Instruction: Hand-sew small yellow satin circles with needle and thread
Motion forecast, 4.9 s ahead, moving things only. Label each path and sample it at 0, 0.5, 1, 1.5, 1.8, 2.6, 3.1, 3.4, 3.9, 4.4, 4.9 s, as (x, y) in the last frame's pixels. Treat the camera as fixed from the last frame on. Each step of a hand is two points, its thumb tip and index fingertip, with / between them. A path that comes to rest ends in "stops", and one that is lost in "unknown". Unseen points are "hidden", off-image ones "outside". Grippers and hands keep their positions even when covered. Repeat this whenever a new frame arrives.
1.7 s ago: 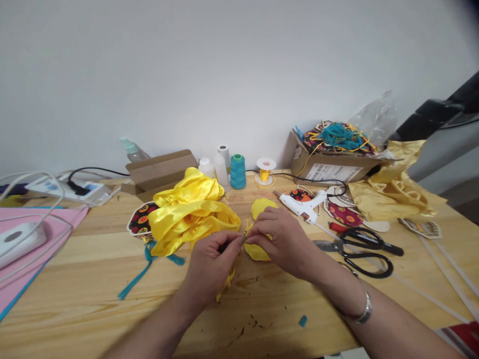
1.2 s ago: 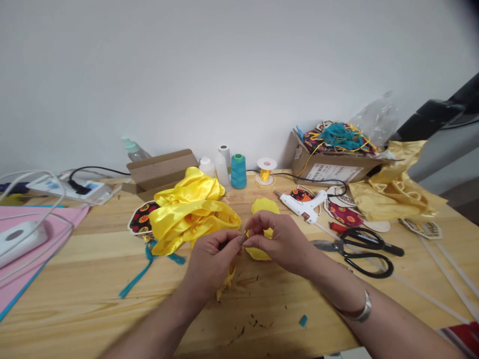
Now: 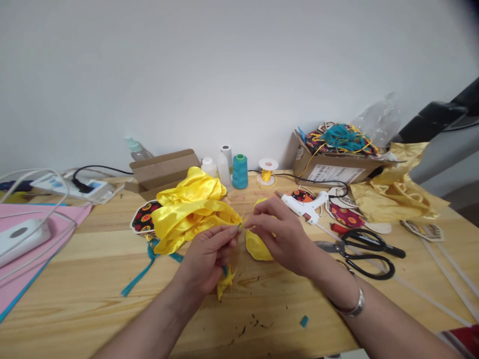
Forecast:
left hand: (239, 231)/(235, 241) (241, 230)/(239, 239) (243, 230)/(239, 241) (245, 231)/(244, 241) (245, 233)/(246, 240) (242, 235)/(247, 239) (239, 235)/(244, 236) (240, 234)/(244, 235) (242, 235)/(248, 237) (242, 233)/(245, 242) (243, 236)/(247, 244)
right hand: (258, 224)/(244, 227) (246, 236)/(244, 239) (248, 232)/(249, 239) (251, 233)/(255, 238) (249, 234)/(255, 239) (245, 235)/(246, 241) (245, 235)/(242, 238) (247, 234)/(243, 237) (246, 234)/(242, 239) (249, 231)/(242, 234) (247, 235)/(243, 237)

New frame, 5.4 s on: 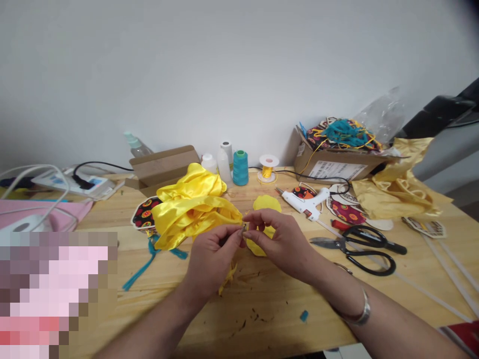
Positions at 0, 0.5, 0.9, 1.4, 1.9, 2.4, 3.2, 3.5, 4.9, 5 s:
left hand: (243, 232)/(247, 239) (245, 231)/(248, 240) (246, 231)/(249, 241) (245, 234)/(251, 238) (246, 233)/(251, 236) (245, 230)/(247, 242) (237, 227)/(241, 236) (236, 226)/(241, 239) (239, 226)/(243, 230) (240, 227)/(243, 228)
right hand: (247, 232)/(243, 222) (250, 225)/(243, 230) (252, 222)/(244, 226) (249, 228)/(247, 235) (253, 223)/(256, 232) (258, 217)/(262, 226) (244, 228)/(250, 230) (246, 236)/(244, 242) (243, 259)/(244, 269) (242, 258)/(245, 270)

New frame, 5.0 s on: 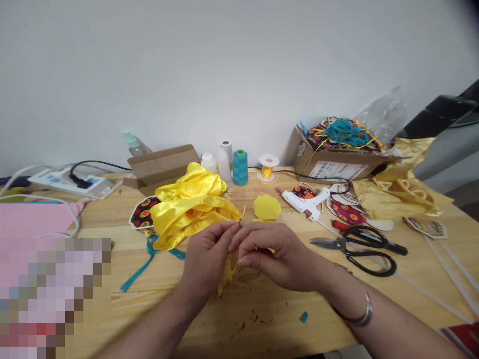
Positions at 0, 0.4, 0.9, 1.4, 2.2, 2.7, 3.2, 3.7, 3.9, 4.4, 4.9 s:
teal tassel with yellow cord: (240, 223) (240, 224) (240, 224) (238, 220) (246, 228) (261, 223) (266, 231) (238, 222) (240, 228) (243, 228) (242, 237)
left hand: (240, 228)/(243, 229) (240, 229)/(243, 232) (241, 228)/(242, 233) (236, 221)/(239, 235) (247, 228)/(256, 236) (261, 244)/(263, 259) (238, 235)/(241, 216) (239, 224)/(239, 228) (237, 222)/(237, 228) (228, 221)/(229, 226) (253, 240)/(255, 230)
right hand: (242, 260)/(245, 272) (240, 260)/(250, 264) (237, 268)/(243, 273) (230, 355)/(261, 329) (249, 223)/(257, 235) (267, 202)/(269, 213) (268, 212)/(271, 224) (239, 229)/(232, 231) (243, 238)/(242, 246) (253, 226)/(258, 237) (252, 232)/(254, 239)

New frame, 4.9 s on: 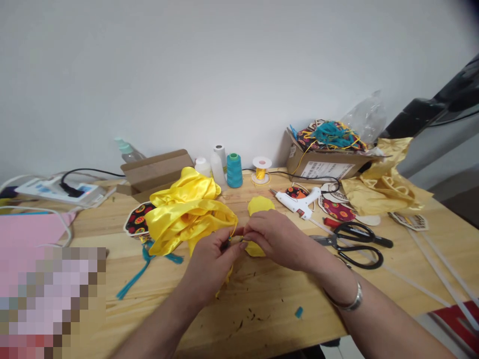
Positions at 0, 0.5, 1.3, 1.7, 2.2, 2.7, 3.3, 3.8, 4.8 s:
black-handled scissors: (350, 244) (350, 244) (350, 244) (338, 243) (350, 251) (275, 258) (264, 257) (268, 255) (348, 247)
teal tassel with yellow cord: (237, 238) (239, 239) (235, 231) (234, 230) (233, 229) (233, 230) (228, 233) (228, 233) (231, 245)
left hand: (248, 241)/(250, 231) (244, 238)/(245, 253) (240, 231)/(244, 239) (240, 231)/(241, 241) (238, 229)/(240, 239) (237, 230)/(239, 242) (240, 235)/(243, 243) (241, 234)/(243, 245) (205, 218)/(242, 213)
right hand: (247, 233)/(249, 240) (250, 228)/(251, 235) (355, 238)/(339, 224) (357, 245)/(340, 235) (354, 257)/(344, 249) (270, 273)/(280, 256) (258, 269)/(275, 266) (261, 264)/(275, 267) (240, 242)/(239, 237)

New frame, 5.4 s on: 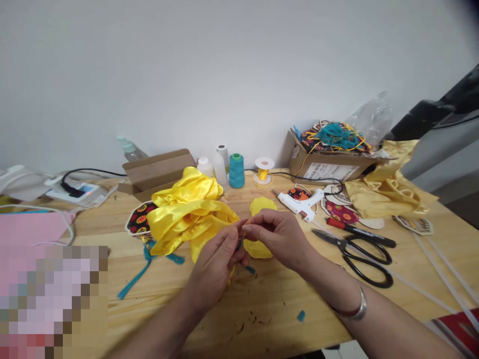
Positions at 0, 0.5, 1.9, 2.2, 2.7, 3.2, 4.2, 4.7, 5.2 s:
black-handled scissors: (355, 252) (355, 252) (355, 252) (355, 252) (355, 252) (346, 248) (276, 243) (270, 248) (269, 248)
teal tassel with yellow cord: (241, 247) (241, 253) (246, 239) (246, 239) (231, 262) (227, 267) (224, 264) (225, 268) (225, 270)
left hand: (237, 228)/(251, 222) (248, 234)/(255, 244) (250, 237)/(252, 246) (247, 237)/(251, 246) (245, 233)/(245, 243) (241, 230)/(242, 235) (235, 224)/(237, 227) (240, 228)/(241, 231) (240, 230)/(244, 235)
right hand: (244, 227)/(245, 233) (250, 223)/(256, 233) (249, 228)/(256, 237) (249, 227)/(256, 238) (279, 223)/(278, 232) (359, 257)/(352, 245) (266, 257)/(281, 248) (258, 265)/(276, 254) (257, 266)/(275, 257)

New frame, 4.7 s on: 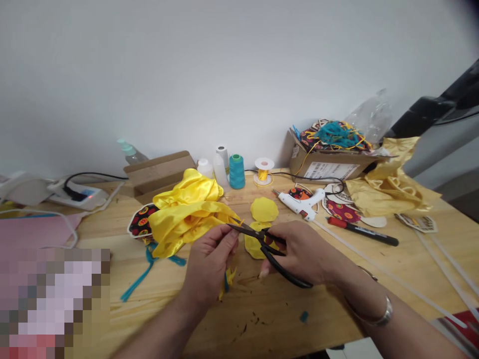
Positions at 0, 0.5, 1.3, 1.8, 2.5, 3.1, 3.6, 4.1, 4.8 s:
black-handled scissors: (271, 249) (270, 249) (272, 243) (341, 260) (353, 252) stops
teal tassel with yellow cord: (227, 269) (227, 271) (226, 272) (228, 258) (233, 255) (275, 314) (250, 273) (234, 256) (228, 249)
left hand: (241, 230)/(243, 232) (241, 231)/(245, 236) (240, 231)/(243, 235) (216, 214)/(239, 225) (220, 218)/(249, 222) (232, 229)/(237, 221) (256, 243)/(259, 252) (237, 226)/(237, 229) (232, 223)/(230, 223)
right hand: (260, 266)/(278, 255) (259, 267)/(276, 257) (262, 250)/(278, 251) (346, 264)/(352, 268) (248, 229)/(242, 223) (286, 283)/(290, 295) (268, 227)/(266, 232) (270, 230)/(272, 236) (305, 198)/(300, 196)

